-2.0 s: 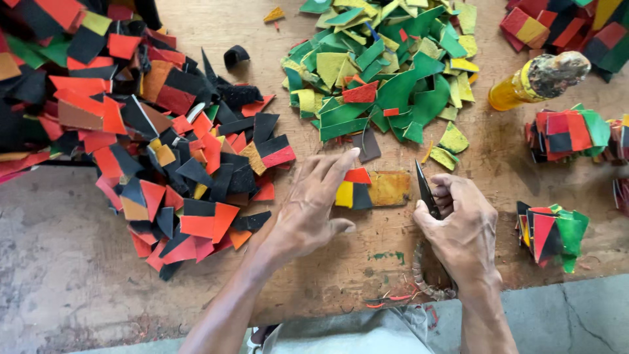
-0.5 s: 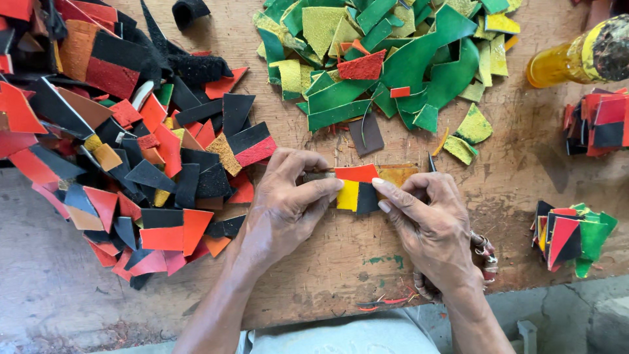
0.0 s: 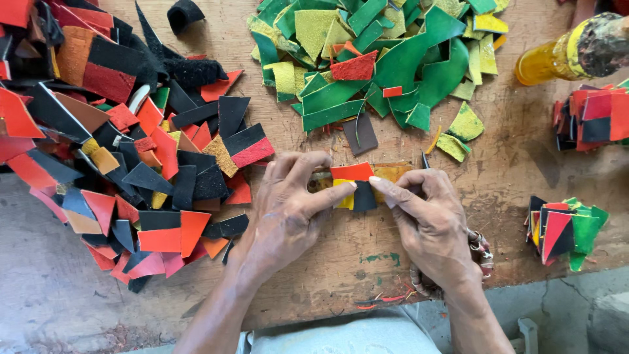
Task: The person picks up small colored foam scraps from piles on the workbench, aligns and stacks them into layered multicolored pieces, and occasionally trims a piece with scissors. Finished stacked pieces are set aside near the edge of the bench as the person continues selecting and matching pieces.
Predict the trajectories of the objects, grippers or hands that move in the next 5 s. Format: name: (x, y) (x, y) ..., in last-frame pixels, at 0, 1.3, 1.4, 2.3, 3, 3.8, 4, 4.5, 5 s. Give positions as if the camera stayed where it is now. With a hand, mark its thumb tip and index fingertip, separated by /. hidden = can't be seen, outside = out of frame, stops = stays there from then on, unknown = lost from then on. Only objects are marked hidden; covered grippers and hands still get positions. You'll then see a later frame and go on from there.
black scissors with wrapped handles: (438, 202) (451, 226) (458, 233) (378, 237) (376, 221) (377, 219) (374, 219) (430, 205) (420, 212)
red, yellow and black patchwork piece: (354, 187) (366, 195) (360, 199) (333, 199) (340, 203) (346, 210) (347, 213) (351, 220) (347, 198)
left hand: (324, 210)/(351, 191) (356, 200)/(353, 186) (348, 198)/(345, 185) (345, 219)/(339, 185) (356, 219)/(352, 184) (363, 229)/(365, 198) (362, 228)/(364, 198) (353, 222)/(338, 200) (337, 203)/(335, 171)
right hand: (390, 206)/(375, 180) (447, 254)/(460, 239) (457, 264)/(463, 229) (369, 292)/(367, 259) (355, 245)/(365, 250) (360, 242)/(366, 250) (357, 238)/(367, 252) (377, 226)/(398, 221) (379, 233)/(392, 238)

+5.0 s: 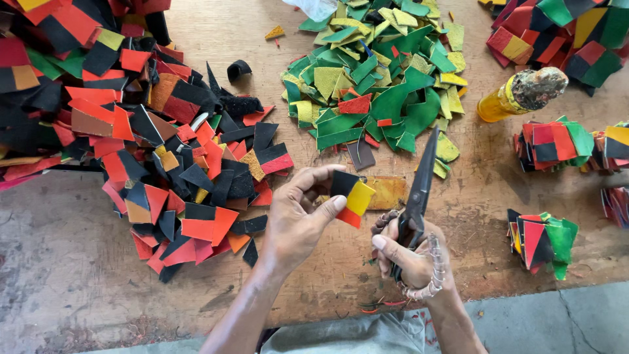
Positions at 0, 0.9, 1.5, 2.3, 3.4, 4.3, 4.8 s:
black scissors with wrapped handles: (413, 218) (377, 232) (371, 226) (374, 234) (352, 266) (362, 256) (362, 256)
red, yellow and black patchwork piece: (351, 198) (344, 177) (340, 178) (347, 189) hidden (358, 194) (360, 193)
left hand: (342, 202)/(341, 176) (344, 191)/(339, 163) (349, 188)/(340, 156) (357, 200)/(354, 169) (339, 192)/(356, 158) (355, 228)/(351, 155) (340, 204)/(341, 169)
right hand: (379, 237)/(391, 243) (362, 270)/(367, 257) (359, 268)/(366, 258) (360, 257)/(369, 255) (359, 289)/(366, 259) (374, 203)/(381, 168) (370, 222)/(369, 173)

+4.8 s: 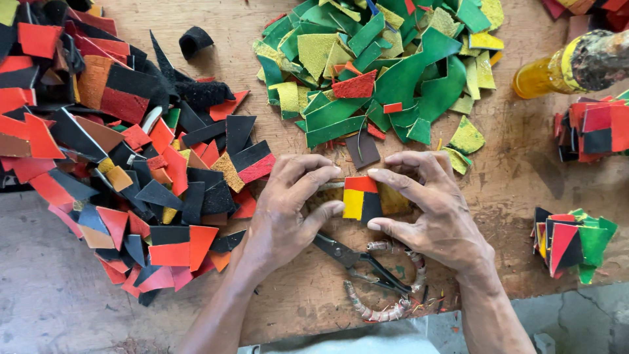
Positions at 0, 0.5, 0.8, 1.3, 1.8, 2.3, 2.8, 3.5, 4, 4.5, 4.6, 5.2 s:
black scissors with wrapped handles: (364, 265) (364, 265) (364, 265) (364, 265) (364, 265) (364, 265) (364, 265) (364, 265) (364, 265) (349, 252) (350, 253) (358, 256)
red, yellow and black patchwork piece: (362, 199) (363, 197) (364, 198) (363, 198) (363, 199) (363, 198) (363, 236) hidden hidden hidden hidden hidden
red, black and tan patchwork piece: (246, 164) (246, 164) (246, 164) (246, 164) (246, 164) (246, 164) (246, 164) (246, 164) (247, 160) (260, 151) (262, 150) (352, 189)
left hand: (337, 211)/(337, 172) (340, 209)/(346, 188) (340, 211)/(344, 189) (340, 211)/(346, 190) (338, 211)/(345, 189) (336, 210)/(345, 190) (312, 179)/(314, 161) (349, 219)/(349, 207) (239, 184)/(223, 153) (258, 186)/(237, 151) (255, 171)/(245, 150) (329, 187)/(351, 154)
right hand: (373, 229)/(372, 174) (374, 229)/(374, 172) (389, 202)/(389, 158) (382, 212)/(381, 187) (381, 210)/(380, 189) (370, 212)/(370, 164) (363, 234)/(363, 220) (391, 222)/(393, 208) (346, 229)/(353, 200) (340, 263)/(350, 231) (341, 277)/(350, 236) (377, 290)/(380, 253)

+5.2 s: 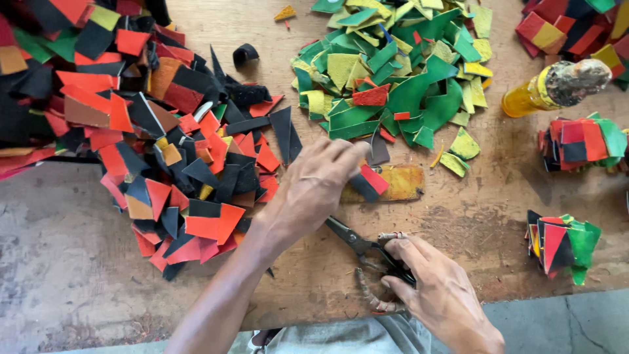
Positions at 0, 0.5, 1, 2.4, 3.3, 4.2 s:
black scissors with wrapped handles: (368, 251) (408, 272) (424, 244) (377, 217) (380, 217) (390, 218)
red, black and tan patchwork piece: (367, 183) (368, 182) (358, 176) (355, 165) (361, 169) (376, 177)
left hand: (347, 178)/(368, 150) (354, 179)/(345, 161) (361, 179)/(364, 151) (372, 191)/(366, 145) (378, 197)/(375, 150) (389, 206)/(386, 161)
right hand: (385, 282)/(389, 246) (431, 301)/(428, 271) (405, 264)/(408, 269) (360, 234)/(363, 237) (366, 228)/(372, 235) (375, 220)/(377, 233)

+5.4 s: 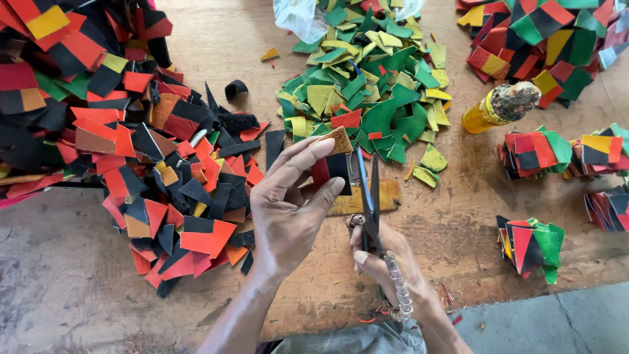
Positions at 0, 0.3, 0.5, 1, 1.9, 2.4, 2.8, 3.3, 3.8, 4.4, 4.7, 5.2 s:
black scissors with wrapped handles: (371, 228) (361, 228) (363, 224) (362, 221) (369, 221) (367, 219) (383, 216) (370, 218) (361, 219) (362, 218) (364, 223) (406, 238)
red, black and tan patchwork piece: (332, 164) (334, 172) (336, 175) (338, 174) (349, 182) (349, 184) (344, 187) (335, 171) (336, 173) (336, 175) (339, 177) (330, 169)
left hand: (341, 186)/(329, 143) (345, 193)/(331, 153) (346, 195)/(334, 156) (349, 195)/(340, 157) (362, 206)/(354, 166) (359, 204)/(354, 165) (344, 206)/(354, 191) (354, 199)/(347, 156) (356, 197)/(342, 149) (356, 198)/(345, 152) (356, 198)/(348, 154) (315, 177)/(309, 135)
right hand: (358, 257)/(358, 246) (345, 257)/(348, 244) (346, 253)/(352, 242) (348, 241)/(350, 240) (355, 231)/(361, 237) (356, 229)/(359, 241) (363, 226)/(366, 237) (356, 244)/(358, 241) (343, 241)/(350, 242) (348, 233)/(350, 240) (349, 231)/(355, 246) (396, 259)/(420, 248)

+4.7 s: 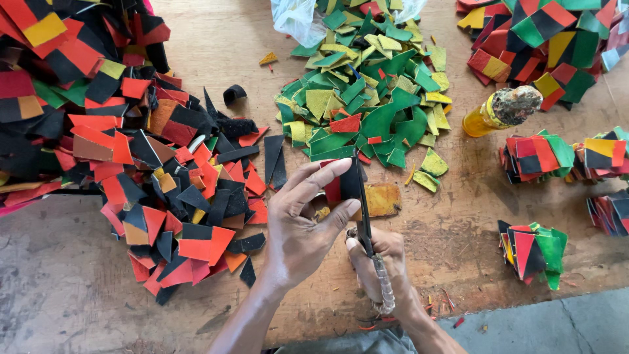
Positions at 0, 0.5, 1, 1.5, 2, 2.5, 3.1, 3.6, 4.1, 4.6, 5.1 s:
black scissors with wrapped handles: (365, 228) (407, 244) (367, 269) stops
red, black and tan patchwork piece: (338, 184) (330, 176) (359, 224) (546, 71) hidden hidden hidden hidden hidden hidden hidden
small red offcut: (364, 158) (364, 158) (364, 158) (364, 158) (364, 158) (364, 158) (374, 146) (362, 157) (351, 168) (334, 171) (317, 174)
left hand: (356, 205)/(347, 161) (315, 183)/(308, 141) (353, 217)/(364, 196) (360, 218)/(361, 199) (351, 200)/(346, 173) (359, 178)/(356, 171) (359, 147)/(363, 143) (359, 171)/(363, 165) (349, 155)/(349, 156) (355, 175)/(362, 166) (333, 173)/(335, 167)
right hand: (349, 236)/(355, 251) (397, 264)/(421, 253) (380, 267)/(388, 240) (506, 164)/(515, 147) (410, 177)/(419, 179) (416, 149)/(416, 137) (415, 183)/(404, 175) (398, 164)/(395, 157) (404, 148)/(407, 145) (393, 141)/(398, 140) (379, 193)/(370, 185)

